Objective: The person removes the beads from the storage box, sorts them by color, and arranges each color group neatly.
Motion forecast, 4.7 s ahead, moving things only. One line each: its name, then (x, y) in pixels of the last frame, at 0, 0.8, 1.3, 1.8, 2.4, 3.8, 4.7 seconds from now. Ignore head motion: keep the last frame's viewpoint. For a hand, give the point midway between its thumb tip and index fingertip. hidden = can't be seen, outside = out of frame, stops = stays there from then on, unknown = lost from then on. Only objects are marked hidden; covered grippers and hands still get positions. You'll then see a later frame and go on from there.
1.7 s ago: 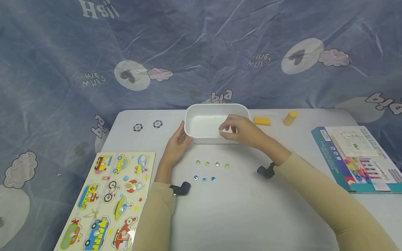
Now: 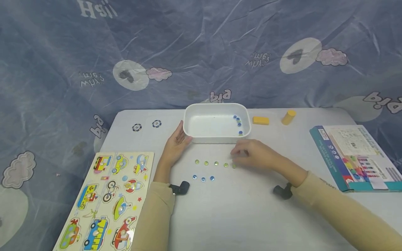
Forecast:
blue glass bead: hidden hidden hidden hidden (223, 130) (221, 179) (221, 180)
right hand: (236, 159) (229, 135) (229, 137) (227, 134) (228, 133) (225, 182) (226, 133)

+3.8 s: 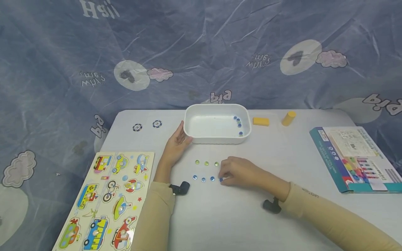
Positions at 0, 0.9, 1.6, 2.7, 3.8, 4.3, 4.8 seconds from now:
yellow-green glass bead: hidden hidden hidden (231, 138) (242, 164) stops
right hand: (225, 182) (227, 134) (223, 137) (236, 140) (246, 166) (239, 138) (224, 134)

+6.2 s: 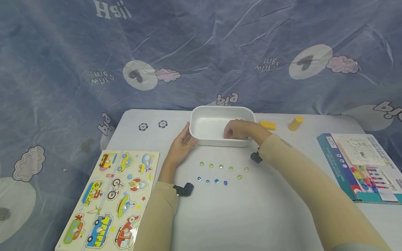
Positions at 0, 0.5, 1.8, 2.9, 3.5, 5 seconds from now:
dark blue glass bead: hidden (226, 134) (236, 178) (234, 182) stops
right hand: (232, 141) (230, 136) (240, 181) (245, 147) (240, 137) (245, 177)

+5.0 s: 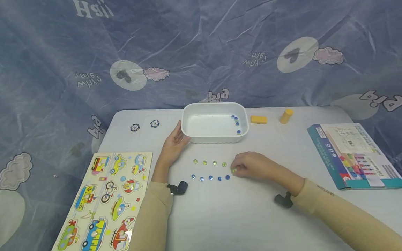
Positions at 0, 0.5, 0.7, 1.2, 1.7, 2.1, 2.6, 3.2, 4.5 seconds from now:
yellow-green glass bead: (233, 172) (232, 162) stops
right hand: (238, 172) (237, 163) (236, 163) (239, 131) (234, 134) (235, 136) (238, 134) (234, 132) (237, 127)

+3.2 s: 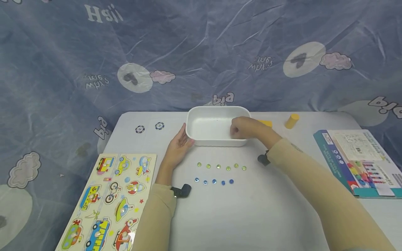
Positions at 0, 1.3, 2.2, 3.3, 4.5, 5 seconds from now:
yellow-green glass bead: hidden (237, 128) (242, 163) (258, 167) hidden hidden
right hand: (238, 136) (242, 130) (249, 165) (262, 168) (220, 131) (205, 137)

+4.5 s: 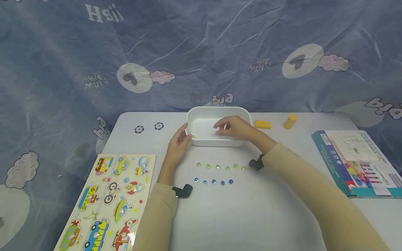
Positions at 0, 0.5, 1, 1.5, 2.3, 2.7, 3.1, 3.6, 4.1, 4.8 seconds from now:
blue glass bead: hidden hidden hidden hidden (209, 130) (231, 141) (244, 165) (243, 178) stops
right hand: (220, 131) (204, 137) (203, 141) (203, 140) (214, 132) (235, 143) (249, 168) (247, 181) stops

